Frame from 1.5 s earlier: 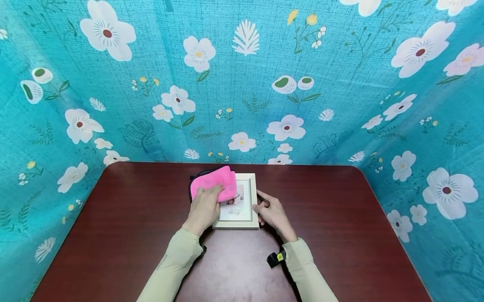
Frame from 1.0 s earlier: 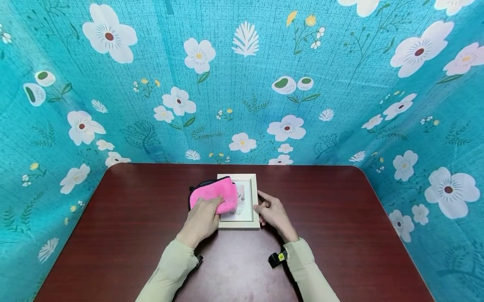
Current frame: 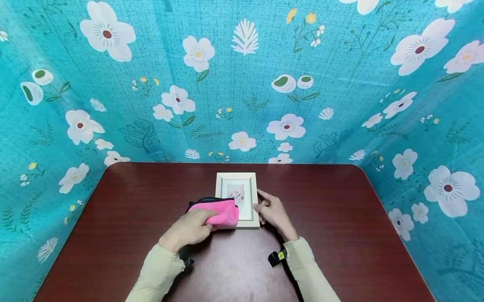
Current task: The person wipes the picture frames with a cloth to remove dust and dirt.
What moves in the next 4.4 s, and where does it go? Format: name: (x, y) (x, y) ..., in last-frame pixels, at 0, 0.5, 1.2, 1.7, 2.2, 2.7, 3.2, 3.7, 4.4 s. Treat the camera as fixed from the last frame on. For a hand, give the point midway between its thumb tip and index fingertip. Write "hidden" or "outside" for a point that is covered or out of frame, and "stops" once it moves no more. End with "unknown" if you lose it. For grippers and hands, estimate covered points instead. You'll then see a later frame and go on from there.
pink cleaning cloth with black trim: (216, 213) (216, 219) (198, 186) (204, 168) (212, 179) (213, 179) (212, 180) (212, 182) (212, 190)
left hand: (214, 227) (210, 230) (199, 185) (205, 175) (224, 187) (225, 187) (225, 189) (225, 191) (223, 200)

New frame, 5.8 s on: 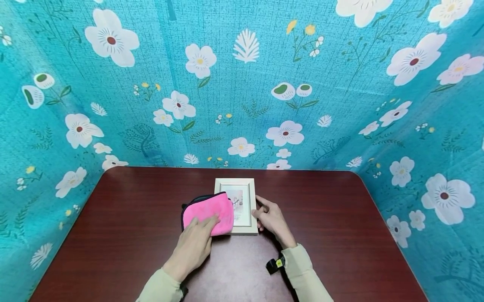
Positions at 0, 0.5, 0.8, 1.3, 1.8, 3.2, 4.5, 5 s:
pink cleaning cloth with black trim: (208, 215) (207, 222) (207, 222) (218, 208) (237, 219) (224, 226) (206, 226) (224, 208)
left hand: (218, 227) (216, 234) (215, 235) (221, 217) (251, 231) (237, 239) (217, 239) (223, 217)

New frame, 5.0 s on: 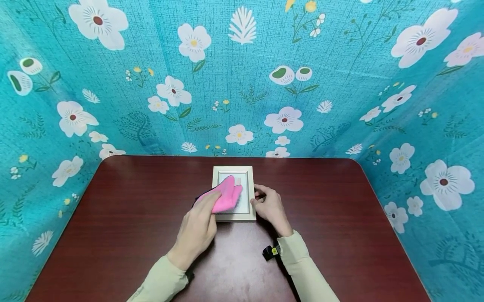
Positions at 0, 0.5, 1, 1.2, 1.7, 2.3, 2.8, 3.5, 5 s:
pink cleaning cloth with black trim: (222, 195) (234, 215) (230, 215) (229, 216) (219, 215) (210, 216) (202, 216) (239, 224) (211, 220)
left hand: (221, 204) (251, 229) (247, 228) (246, 228) (236, 228) (226, 228) (217, 228) (257, 236) (228, 232)

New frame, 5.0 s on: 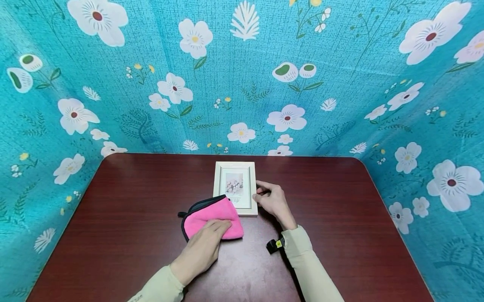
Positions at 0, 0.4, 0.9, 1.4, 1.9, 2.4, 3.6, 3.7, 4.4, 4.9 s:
pink cleaning cloth with black trim: (213, 219) (203, 219) (190, 216) (223, 187) (239, 209) (237, 214) (217, 212) (214, 212) (190, 204) (190, 172)
left hand: (229, 231) (220, 229) (203, 222) (219, 192) (256, 222) (254, 227) (230, 226) (228, 225) (195, 213) (189, 168)

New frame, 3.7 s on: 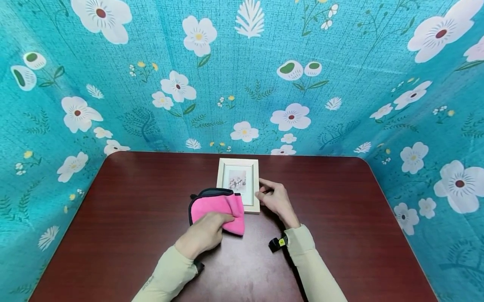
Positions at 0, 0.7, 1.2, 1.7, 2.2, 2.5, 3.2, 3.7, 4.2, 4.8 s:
pink cleaning cloth with black trim: (217, 211) (193, 203) (193, 171) (220, 168) (224, 169) (225, 169) (236, 169) (239, 169) (244, 161) (210, 144)
left hand: (231, 224) (198, 212) (192, 167) (235, 171) (240, 175) (242, 175) (253, 175) (255, 172) (249, 159) (207, 144)

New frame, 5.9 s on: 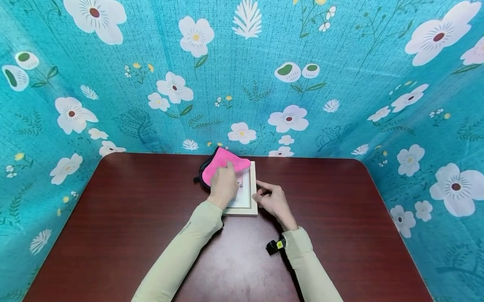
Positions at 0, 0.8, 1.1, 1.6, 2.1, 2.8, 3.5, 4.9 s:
pink cleaning cloth with black trim: (223, 167) (225, 168) (230, 167) (235, 168) (237, 168) (241, 167) (189, 150) (218, 177)
left hand: (237, 173) (241, 175) (245, 175) (250, 174) (252, 174) (246, 167) (190, 154) (233, 186)

